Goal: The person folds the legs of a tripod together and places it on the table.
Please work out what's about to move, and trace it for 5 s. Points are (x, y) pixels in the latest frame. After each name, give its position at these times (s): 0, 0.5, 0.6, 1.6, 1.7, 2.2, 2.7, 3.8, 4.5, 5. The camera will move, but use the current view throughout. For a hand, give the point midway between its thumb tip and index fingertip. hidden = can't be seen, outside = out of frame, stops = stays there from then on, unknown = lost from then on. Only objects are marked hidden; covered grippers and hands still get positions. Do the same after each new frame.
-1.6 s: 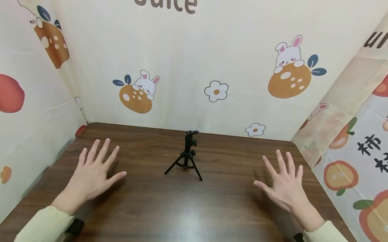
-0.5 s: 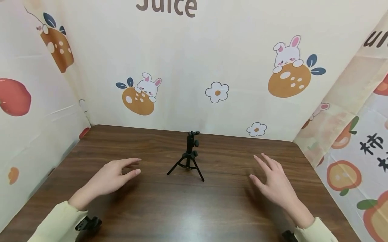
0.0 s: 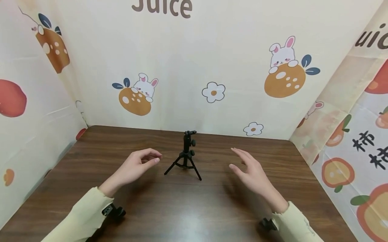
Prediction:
left hand: (160, 160) (176, 159) (177, 160) (179, 161) (179, 160) (179, 160) (180, 160) (182, 158) stops
right hand: (231, 158) (214, 150) (210, 148) (183, 134) (183, 134) (183, 134) (184, 134) (193, 137) (192, 160) (187, 166)

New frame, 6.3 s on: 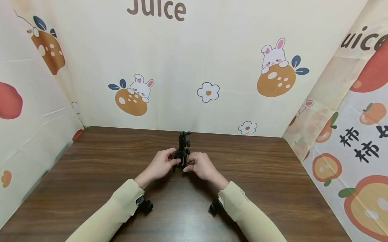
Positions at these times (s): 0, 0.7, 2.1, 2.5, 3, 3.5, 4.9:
left hand: (180, 160) (181, 161) (176, 155) (176, 164) (176, 168) stops

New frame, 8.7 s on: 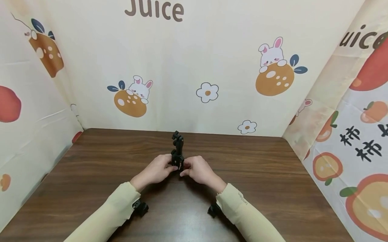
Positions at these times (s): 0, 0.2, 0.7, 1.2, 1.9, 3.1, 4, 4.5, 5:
black mini tripod: (178, 154) (178, 154) (179, 154) (178, 155) (178, 154) (185, 156) (189, 162) (189, 167) (190, 168)
left hand: (178, 167) (178, 167) (180, 168) (178, 168) (175, 172) (177, 175) (170, 175) (167, 177) (169, 171)
right hand: (180, 174) (180, 174) (181, 172) (180, 168) (181, 148) (189, 140) (204, 146) (207, 157) (209, 165)

